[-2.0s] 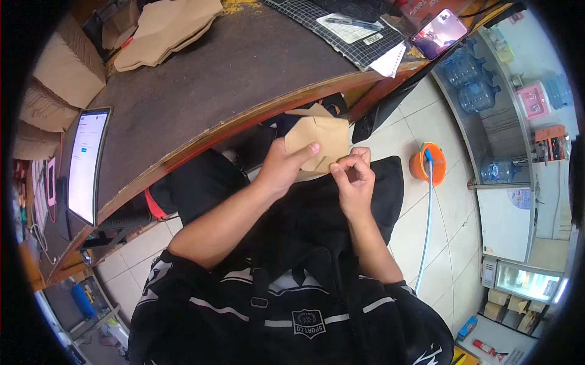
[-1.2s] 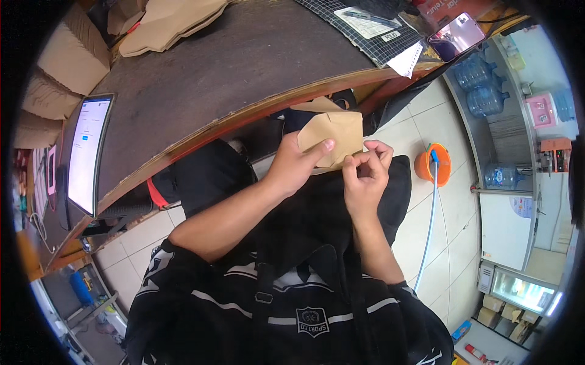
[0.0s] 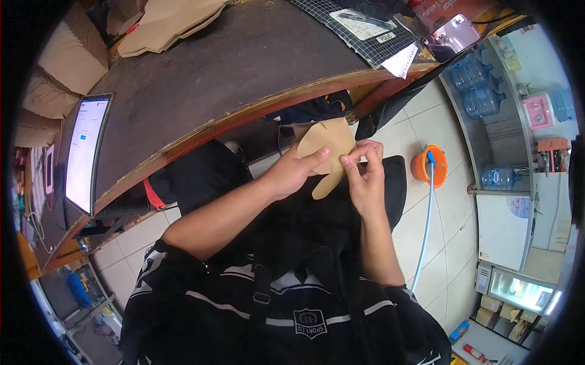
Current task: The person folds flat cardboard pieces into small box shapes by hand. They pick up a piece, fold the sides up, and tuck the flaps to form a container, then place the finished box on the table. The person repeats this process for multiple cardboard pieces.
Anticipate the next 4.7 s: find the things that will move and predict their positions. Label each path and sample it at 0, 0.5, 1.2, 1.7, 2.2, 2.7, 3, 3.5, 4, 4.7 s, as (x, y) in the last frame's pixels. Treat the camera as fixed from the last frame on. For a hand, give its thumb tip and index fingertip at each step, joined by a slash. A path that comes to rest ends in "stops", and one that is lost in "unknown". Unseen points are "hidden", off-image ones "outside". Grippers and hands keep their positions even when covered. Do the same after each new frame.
brown cardboard box blank: (329, 148) (355, 148) (337, 138) (333, 134) (332, 129) (326, 140) (323, 144) (328, 140) (330, 161) (321, 154)
left hand: (328, 151)/(335, 141) (340, 194)/(350, 184) (332, 150)/(335, 139) (337, 154)/(340, 151) (337, 152)/(341, 148) (329, 151)/(336, 139) (328, 155)/(338, 146) (324, 151)/(343, 141) (324, 154)/(335, 137) (323, 149)/(328, 136)
right hand: (341, 160)/(351, 154) (390, 148)/(367, 126) (332, 179)/(340, 173) (342, 159)/(351, 162) (350, 149)/(355, 155) (346, 140)/(365, 134) (357, 134)/(367, 128) (371, 130)/(369, 133) (351, 140)/(355, 123) (346, 145)/(347, 138)

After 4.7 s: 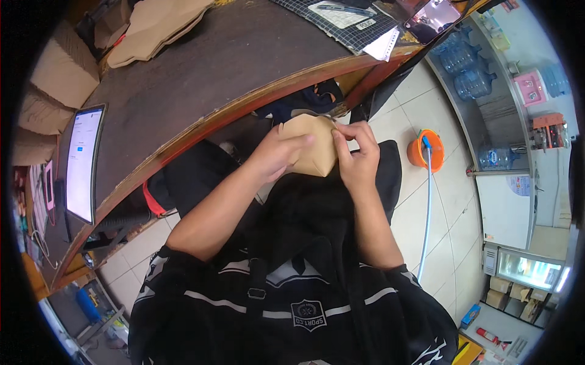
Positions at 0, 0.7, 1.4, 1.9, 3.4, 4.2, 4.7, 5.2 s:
brown cardboard box blank: (313, 144) (314, 155) (319, 171) (319, 174) (325, 143) (337, 142) (333, 165) (352, 152)
left hand: (314, 139)/(318, 126) (319, 142)/(318, 136) (326, 162)/(324, 153) (329, 160)/(329, 164) (318, 148)/(327, 133) (326, 157)/(328, 150) (321, 188)/(326, 180) (336, 198)/(320, 130)
right hand: (337, 133)/(338, 127) (331, 149)/(327, 138) (335, 164)/(344, 164) (332, 169)/(343, 152) (332, 156)/(361, 110) (349, 166)/(372, 119) (335, 203)/(347, 127) (347, 189)/(376, 118)

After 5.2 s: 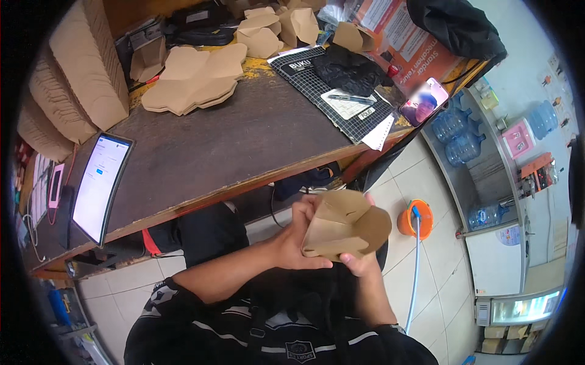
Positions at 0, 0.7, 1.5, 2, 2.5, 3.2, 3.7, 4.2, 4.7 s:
brown cardboard box blank: (346, 226) (320, 216) (349, 9) (349, 9) (349, 9) hidden hidden hidden hidden
brown cardboard box blank: (196, 77) (196, 77) (207, 71) (210, 70) (279, 120) (323, 221) (319, 233) (325, 228) (325, 223)
left hand: (329, 264)/(321, 208) (259, 260)/(244, 206) (202, 107)/(207, 91) (208, 90)/(210, 84) (260, 133)/(251, 95) (329, 199)/(334, 196) (326, 212)/(326, 209) (331, 222)/(329, 220) (332, 222)/(330, 217)
right hand: (340, 257)/(367, 198) (343, 229)/(356, 211) (344, 249)/(346, 216) (333, 263)/(333, 234) (351, 226)/(373, 190) (349, 207)/(354, 201) (334, 219)/(337, 208) (342, 229)/(349, 227) (346, 231)/(354, 228)

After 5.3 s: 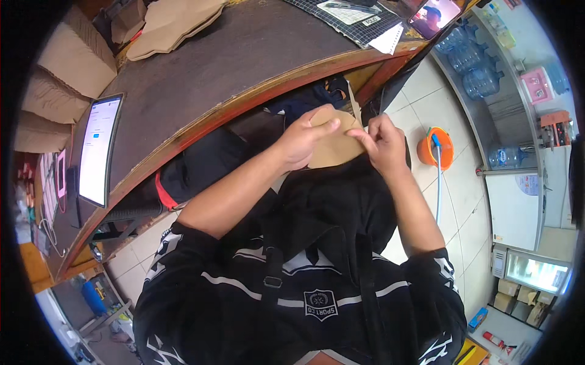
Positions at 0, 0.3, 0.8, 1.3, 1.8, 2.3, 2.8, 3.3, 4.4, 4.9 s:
brown cardboard box blank: (334, 141) (342, 132) (337, 133) (335, 132) (335, 119) (338, 120) (366, 128) (358, 144) (333, 113) (329, 116)
left hand: (338, 120)/(345, 118) (321, 109)/(335, 108) (343, 128)/(343, 112) (342, 126)/(343, 110) (341, 122)/(342, 110) (339, 122)/(345, 109) (338, 171)/(360, 172) (328, 170)/(351, 174) (330, 114)/(337, 107) (327, 113)/(336, 108)
right hand: (347, 136)/(374, 134) (332, 173)/(337, 149) (342, 145)/(349, 142) (338, 142)/(350, 143) (348, 135)/(354, 140) (349, 136)/(360, 133) (402, 124)/(384, 101) (366, 126)/(365, 118) (346, 135)/(354, 139) (344, 129)/(357, 116)

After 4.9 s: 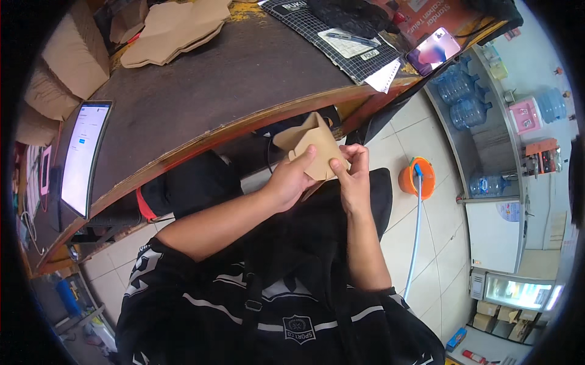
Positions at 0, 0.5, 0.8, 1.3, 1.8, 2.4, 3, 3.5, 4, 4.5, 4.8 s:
brown cardboard box blank: (315, 148) (320, 169) (314, 168) (316, 174) (301, 152) (341, 179) (329, 181) (329, 194) (292, 234) (292, 236) (248, 198)
left hand: (313, 147)/(322, 141) (324, 160)/(328, 151) (320, 159)/(321, 151) (324, 164)/(322, 155) (328, 193)/(328, 193) (320, 219)/(306, 159) (259, 153)/(317, 123) (287, 214)/(302, 198) (261, 265)/(274, 249) (266, 271)/(268, 257) (152, 326)/(149, 296)
right hand: (329, 162)/(342, 149) (340, 151)/(345, 154) (327, 166)/(328, 159) (329, 169)/(340, 167) (314, 205)/(338, 166) (324, 209)/(368, 163) (328, 187)/(357, 162) (318, 213)/(356, 186) (307, 263)/(320, 224) (303, 264)/(315, 227) (291, 206)/(281, 182)

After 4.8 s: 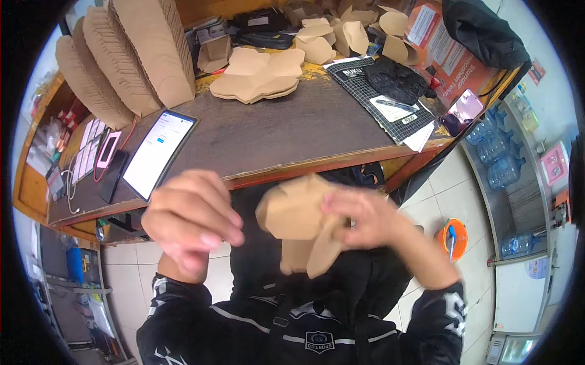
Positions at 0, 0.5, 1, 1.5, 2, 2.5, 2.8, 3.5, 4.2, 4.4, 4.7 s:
brown cardboard box blank: (258, 72) (271, 69) (275, 68) (273, 40) (366, 209) (347, 220) (355, 227) (352, 234) (348, 214) (352, 210) (361, 200)
left hand: (224, 263)/(239, 237) (273, 92)/(272, 77) (275, 95)/(274, 85) (264, 48)/(256, 46) (346, 204)/(360, 176) (358, 206)/(362, 203) (359, 224)/(361, 221) (357, 218)/(366, 216) (343, 186)/(349, 193) (350, 196)/(354, 196) (363, 203)/(365, 197)
right hand: (336, 236)/(333, 214) (360, 177)/(364, 156) (370, 253)/(378, 239) (366, 248)/(373, 234) (390, 189)/(399, 173) (369, 217)/(370, 212) (367, 231)/(374, 227) (361, 234)/(370, 229) (339, 235)/(345, 223) (352, 224)/(356, 219) (362, 218)/(367, 218)

